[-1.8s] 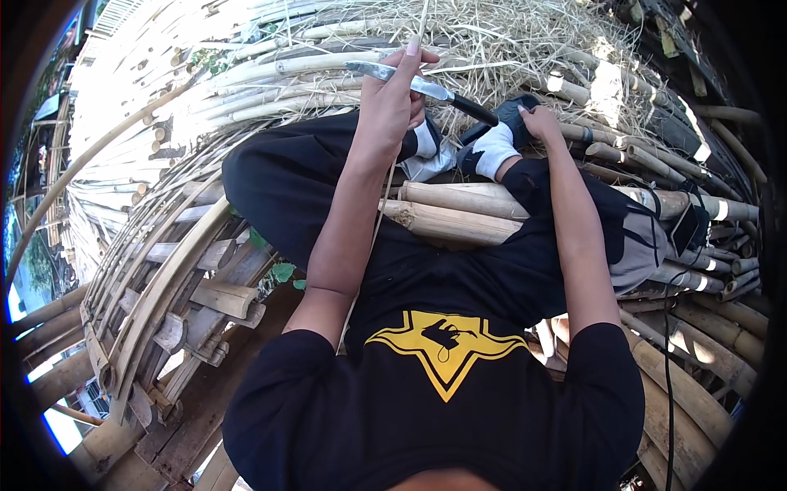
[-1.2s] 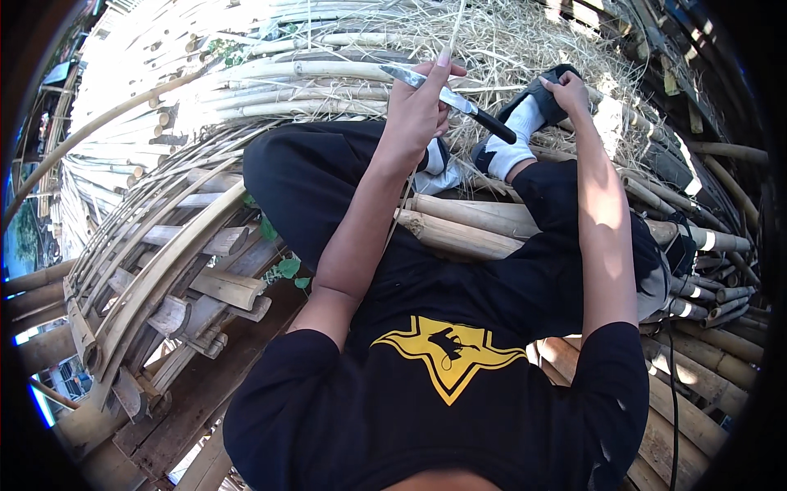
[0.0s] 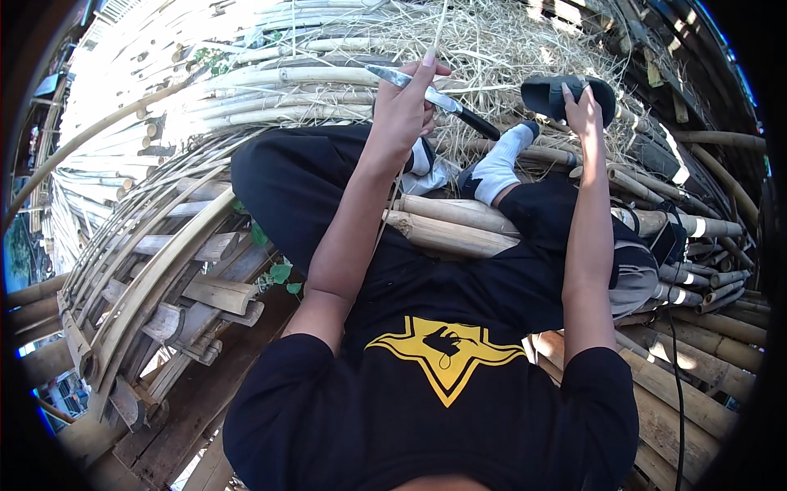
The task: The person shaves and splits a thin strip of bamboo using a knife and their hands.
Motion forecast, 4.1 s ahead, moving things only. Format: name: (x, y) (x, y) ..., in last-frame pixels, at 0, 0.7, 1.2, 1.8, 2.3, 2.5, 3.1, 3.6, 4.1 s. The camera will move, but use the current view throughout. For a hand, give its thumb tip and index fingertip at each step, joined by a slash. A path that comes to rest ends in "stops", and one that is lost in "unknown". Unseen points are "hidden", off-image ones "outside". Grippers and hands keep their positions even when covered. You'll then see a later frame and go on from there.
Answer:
knife with black handle: (438, 99) (444, 103) (450, 103) (483, 81) (483, 86) (489, 95) (489, 96) (497, 76) (500, 93)
thin bamboo strip: (413, 135) (420, 126) (437, 113) (450, 111) (462, 110) (464, 117) (451, 138) (454, 128) (452, 130)
left hand: (427, 58)/(452, 78) (443, 63)/(459, 84) (454, 70)/(469, 88) (459, 85)/(482, 94) (469, 100)/(483, 106) (474, 104)/(488, 109) (469, 103)/(477, 108) stops
right hand: (565, 84)/(577, 87) (530, 117)/(550, 121) (450, 134)/(453, 133) (500, 97)/(506, 99) (497, 103)/(505, 109) (501, 105)/(507, 109) (503, 96)/(507, 107) (497, 87)/(505, 102) (477, 87)/(480, 98)

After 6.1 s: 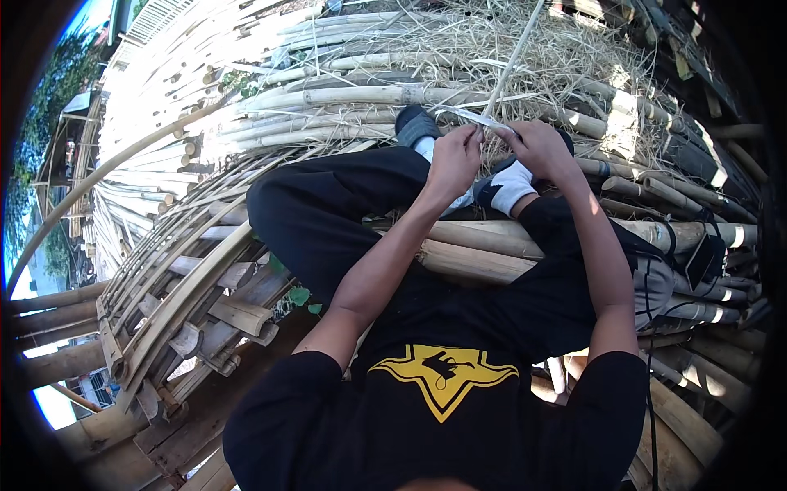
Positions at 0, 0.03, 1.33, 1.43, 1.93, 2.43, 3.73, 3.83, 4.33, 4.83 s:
knife with black handle: (489, 123) (490, 123) (587, 85) (579, 81) (502, 120) (509, 129) (525, 105) (526, 105) (534, 105) (573, 80)
thin bamboo strip: (467, 147) (467, 147) (472, 160) (471, 156) (475, 138) (479, 155) (469, 155) (471, 149) (477, 162) (476, 160)
left hand: (479, 135)/(480, 140) (478, 136)/(479, 140) (479, 149)/(482, 147) (478, 143)/(481, 142) (483, 126)/(493, 135) (492, 126)/(505, 138) (484, 131)/(493, 141) (481, 128)/(492, 139) (492, 133)/(500, 144) (492, 138)/(500, 149)
right hand: (499, 130)/(512, 140) (501, 129)/(514, 138) (576, 91)/(581, 106) (577, 87)/(582, 105) (519, 135)/(529, 131) (531, 151)/(534, 141) (540, 117)/(547, 122) (532, 120)/(540, 128) (542, 117)/(553, 125) (580, 96)/(585, 109)

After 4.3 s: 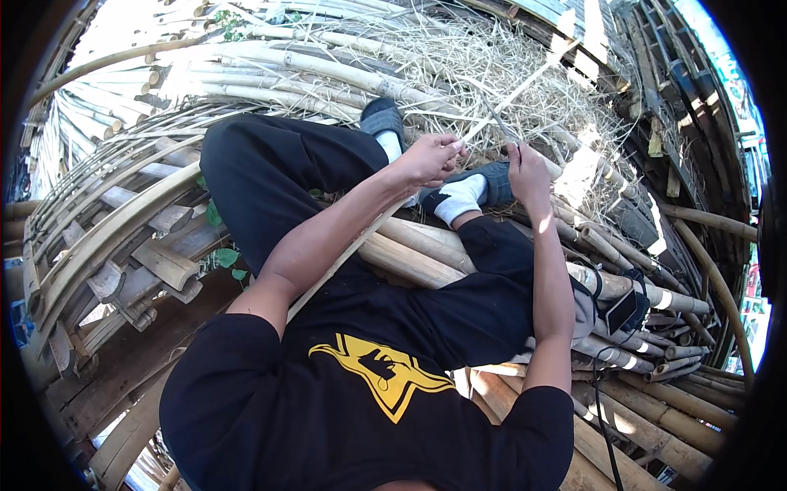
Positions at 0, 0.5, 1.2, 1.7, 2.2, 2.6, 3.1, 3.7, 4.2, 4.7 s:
knife with black handle: (505, 131) (550, 122) (558, 137) (537, 141) (523, 137) (491, 147) (503, 150) (501, 151) (479, 154) (524, 147)
thin bamboo strip: (437, 166) (437, 164) (470, 199) (469, 192) (459, 177) (456, 172) (456, 169) (461, 169) (461, 171) (439, 170)
left hand: (460, 144)/(464, 156) (460, 148)/(464, 160) (474, 200)/(467, 210) (480, 178)/(477, 189) (473, 165)/(475, 181) (472, 160)/(476, 171) (476, 172)/(479, 162) (477, 175)/(476, 164) (474, 176)/(473, 184) (467, 150)/(471, 157)
right hand: (510, 144)/(517, 155) (552, 137)/(551, 150) (541, 136)/(530, 148) (516, 146)/(509, 156) (516, 147)/(502, 163) (500, 161)/(504, 168) (484, 160)/(487, 165) (478, 161)/(481, 170) (479, 172)/(483, 168) (505, 153)/(509, 161)

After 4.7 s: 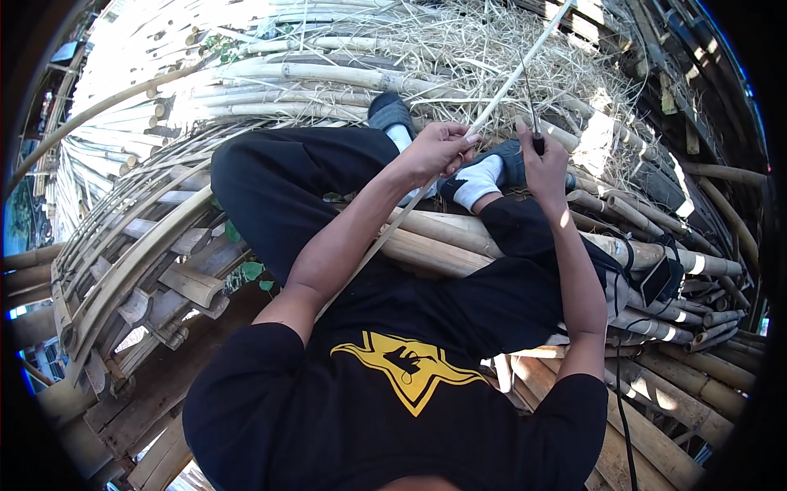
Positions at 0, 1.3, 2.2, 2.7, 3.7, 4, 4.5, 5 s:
knife with black handle: (534, 123) (588, 115) (494, 132) (573, 102) (488, 138) (540, 108) (502, 119) (501, 129)
left hand: (475, 134)/(481, 140) (461, 127)/(468, 133) (472, 130)/(473, 143) (475, 150)/(477, 162) (470, 133)/(474, 144) (466, 138)/(469, 149) (468, 136)/(474, 146) (462, 140)/(461, 144)
right hand: (515, 131)/(521, 139) (583, 114)/(580, 127) (509, 137)/(517, 141) (564, 105)/(555, 124) (502, 152)/(511, 159) (553, 123)/(558, 133) (521, 130)/(525, 139) (508, 139)/(519, 143)

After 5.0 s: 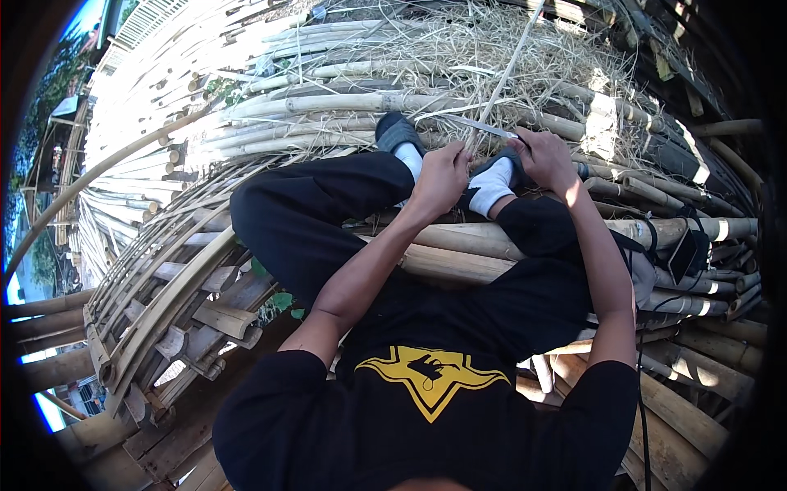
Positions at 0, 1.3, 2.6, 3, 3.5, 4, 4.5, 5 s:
knife with black handle: (502, 133) (496, 131) (470, 118) (457, 166) (445, 164) (450, 166) (453, 169) (482, 122)
thin bamboo strip: (453, 172) (456, 177) (435, 165) (441, 171) (433, 161) (440, 167) (433, 177) (450, 187)
left hand: (466, 151)/(466, 154) (477, 150)/(473, 163) (450, 144)/(456, 158) (453, 140)/(455, 164) (443, 135)/(452, 163) (446, 135)/(454, 165) (449, 137)/(458, 168) (476, 161)/(480, 164)
right hand: (510, 141)/(522, 143) (499, 143)/(513, 155) (472, 132)/(479, 132) (484, 172)/(492, 169) (680, 241)/(687, 262) (675, 253)/(687, 277) (575, 125)/(583, 117) (478, 160)/(479, 165)

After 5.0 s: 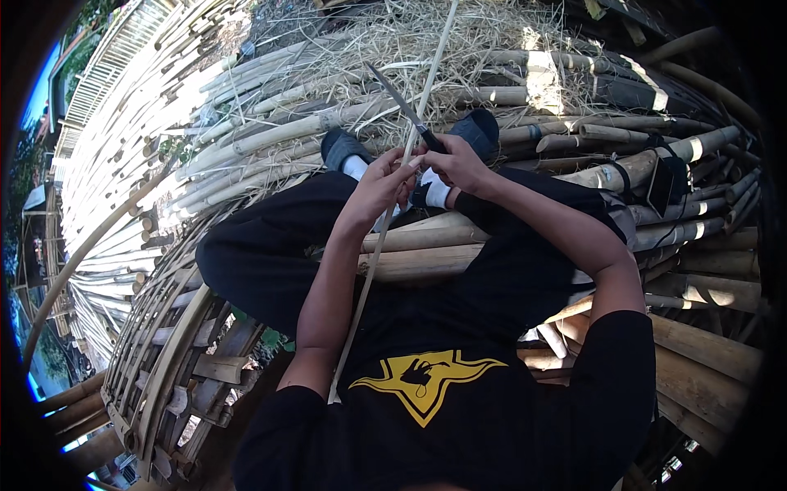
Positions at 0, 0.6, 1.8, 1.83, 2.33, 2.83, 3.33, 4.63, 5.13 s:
knife with black handle: (412, 117) (437, 87) (447, 135) (446, 135) (425, 147) (418, 130) (429, 149) (473, 77) (474, 73)
thin bamboo strip: (396, 189) (389, 183) (397, 177) (398, 177) (402, 184) (388, 182) (394, 183) (401, 169) (413, 178)
left hand: (413, 157)/(421, 158) (407, 155)/(414, 167) (409, 153)/(419, 158) (409, 153)/(419, 157) (417, 159)/(420, 165) (403, 151)/(409, 157) (409, 153)/(416, 160) (405, 157)/(414, 166) (411, 199)/(421, 211)
right hand: (417, 155)/(422, 159) (435, 113)/(441, 126) (437, 145)/(455, 152) (438, 146)/(457, 153) (441, 148)/(451, 149) (429, 149)/(443, 148) (427, 159)/(454, 167) (462, 86)/(467, 110) (440, 98)/(444, 109)

